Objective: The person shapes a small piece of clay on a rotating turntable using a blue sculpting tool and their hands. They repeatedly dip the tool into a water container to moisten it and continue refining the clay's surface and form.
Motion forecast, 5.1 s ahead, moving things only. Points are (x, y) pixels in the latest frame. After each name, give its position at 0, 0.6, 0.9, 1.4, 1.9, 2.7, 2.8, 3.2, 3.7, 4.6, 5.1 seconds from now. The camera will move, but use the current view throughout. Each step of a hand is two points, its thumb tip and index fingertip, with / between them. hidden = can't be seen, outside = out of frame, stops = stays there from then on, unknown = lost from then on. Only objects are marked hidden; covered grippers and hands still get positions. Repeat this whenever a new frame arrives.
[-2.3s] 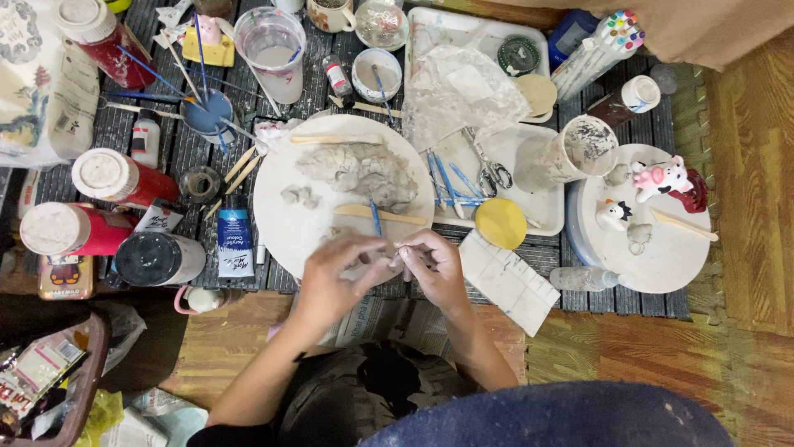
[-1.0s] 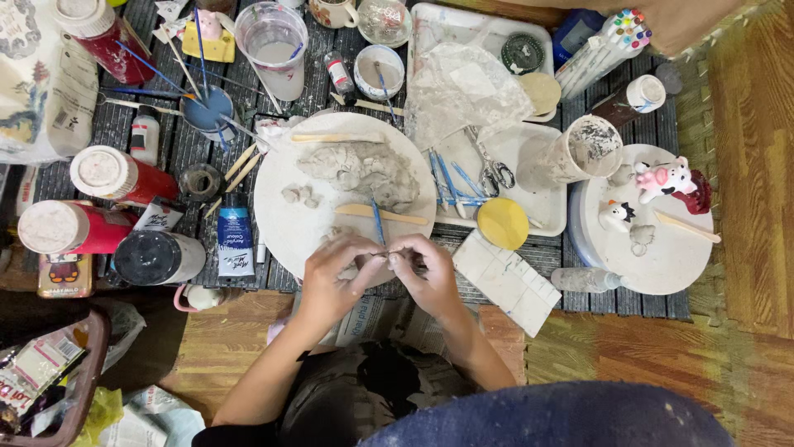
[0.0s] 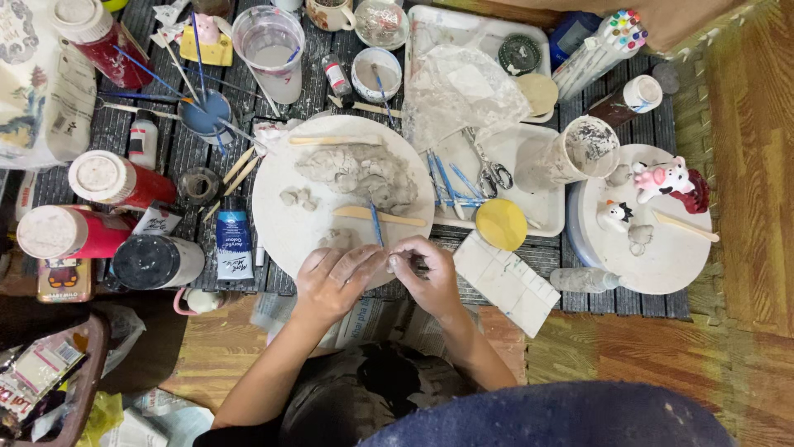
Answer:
small gray clay figure: (337, 241) (337, 241) (337, 241) (337, 241) (318, 260) (331, 283) (331, 280) (323, 278) (324, 278) (328, 265) (319, 271)
left hand: (368, 266)/(380, 251) (335, 239)/(319, 217) (334, 242)/(320, 226) (326, 241)/(315, 231) (350, 283)/(307, 253) (349, 297)/(334, 249) (346, 287)/(335, 247) (335, 283)/(329, 249) (340, 290)/(332, 252) (341, 276)/(328, 243) (404, 241)/(398, 214)
right hand: (392, 259)/(394, 255) (415, 86)/(420, 78) (375, 63)/(377, 75) (387, 78)/(389, 80) (460, 148)/(462, 146) (380, 259)/(383, 253) (375, 261)/(378, 256) (370, 265)/(372, 259) (374, 264)/(376, 257) (412, 205)/(393, 190) (396, 210)/(381, 195)

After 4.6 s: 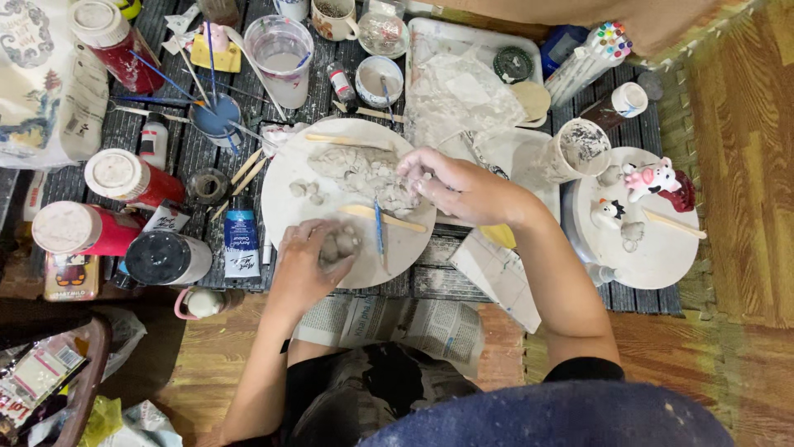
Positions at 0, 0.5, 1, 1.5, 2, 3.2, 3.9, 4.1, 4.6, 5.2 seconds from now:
left hand: (349, 262)/(336, 229) (411, 225)/(405, 199) (417, 225)/(414, 192) (416, 222)/(413, 196) (415, 225)/(412, 191) (415, 216)/(413, 196) (408, 221)/(412, 207) (411, 230)/(413, 219) (411, 239)/(414, 225) (409, 237)/(414, 226)
right hand: (420, 187)/(401, 173) (405, 189)/(390, 177) (390, 183)/(378, 174) (397, 193)/(379, 189) (406, 178)/(389, 183) (402, 174)/(393, 182) (402, 176)/(393, 183) (401, 177)/(393, 186) (398, 164)/(380, 159) (410, 156)/(394, 153)

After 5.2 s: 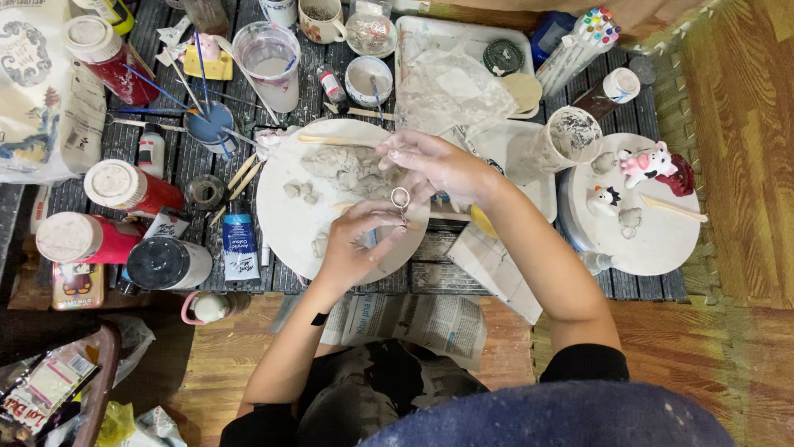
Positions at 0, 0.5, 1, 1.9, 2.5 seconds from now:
left hand: (399, 235)/(403, 224) (399, 232)/(402, 221) (397, 228)/(401, 217) (402, 220)/(400, 207) (401, 218)/(397, 197)
right hand: (395, 154)/(381, 152) (404, 151)/(388, 150) (404, 152)/(387, 155) (414, 195)/(391, 174) (416, 165)/(396, 166)

